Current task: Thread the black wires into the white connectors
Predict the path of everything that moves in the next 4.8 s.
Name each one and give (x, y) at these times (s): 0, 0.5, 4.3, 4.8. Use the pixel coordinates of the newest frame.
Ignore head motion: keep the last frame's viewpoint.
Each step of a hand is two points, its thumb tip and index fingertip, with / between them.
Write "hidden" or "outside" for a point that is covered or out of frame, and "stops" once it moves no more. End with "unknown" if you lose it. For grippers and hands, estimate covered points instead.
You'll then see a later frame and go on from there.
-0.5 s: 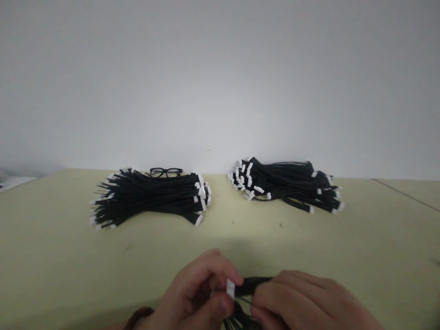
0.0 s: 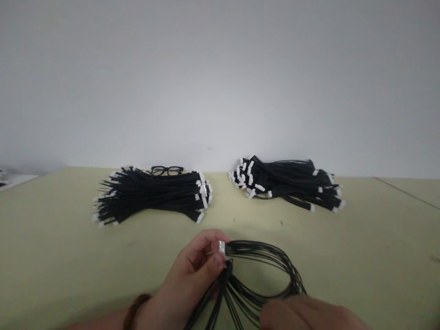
black wire harness with white connectors: (265, 284) (257, 253) (252, 254) (251, 254)
left hand: (224, 252)/(226, 247) (224, 250)/(225, 243) (228, 253)/(227, 236) (225, 250)/(225, 236)

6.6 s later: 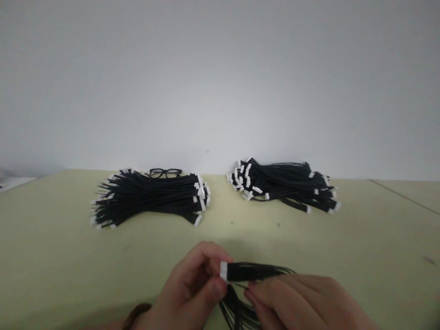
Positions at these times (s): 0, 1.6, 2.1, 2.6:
black wire harness with white connectors: (251, 275) (248, 278) (257, 280) (250, 258)
left hand: (225, 279)/(229, 269) (235, 289)/(232, 282) (227, 255)/(221, 250) (224, 250)/(224, 249)

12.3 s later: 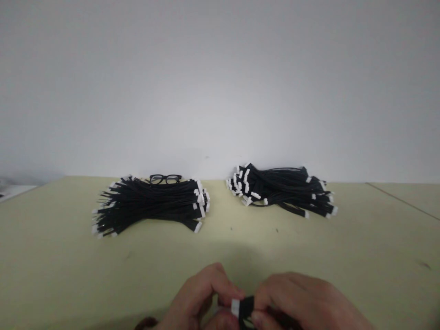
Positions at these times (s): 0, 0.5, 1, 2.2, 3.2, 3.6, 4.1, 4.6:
black wire harness with white connectors: (246, 309) (277, 292) outside (310, 167) stops
black wire harness with white connectors: hidden hidden hidden hidden (124, 172) outside hidden (278, 326)
left hand: (226, 316)/(232, 304) (240, 297)/(239, 244) (287, 316)/(264, 308) unknown

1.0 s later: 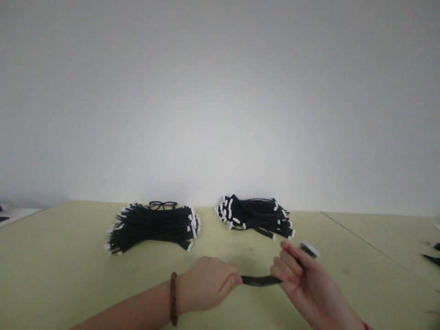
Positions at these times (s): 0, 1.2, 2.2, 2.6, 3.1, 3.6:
black wire harness with white connectors: (260, 280) (270, 199) stops
black wire harness with white connectors: hidden hidden (142, 199) (85, 230) (230, 274) (239, 294)
right hand: (290, 245)/(293, 258) (254, 232)/(253, 229) (238, 273)/(238, 271) (237, 274)/(237, 272) (257, 283)/(221, 290) unknown

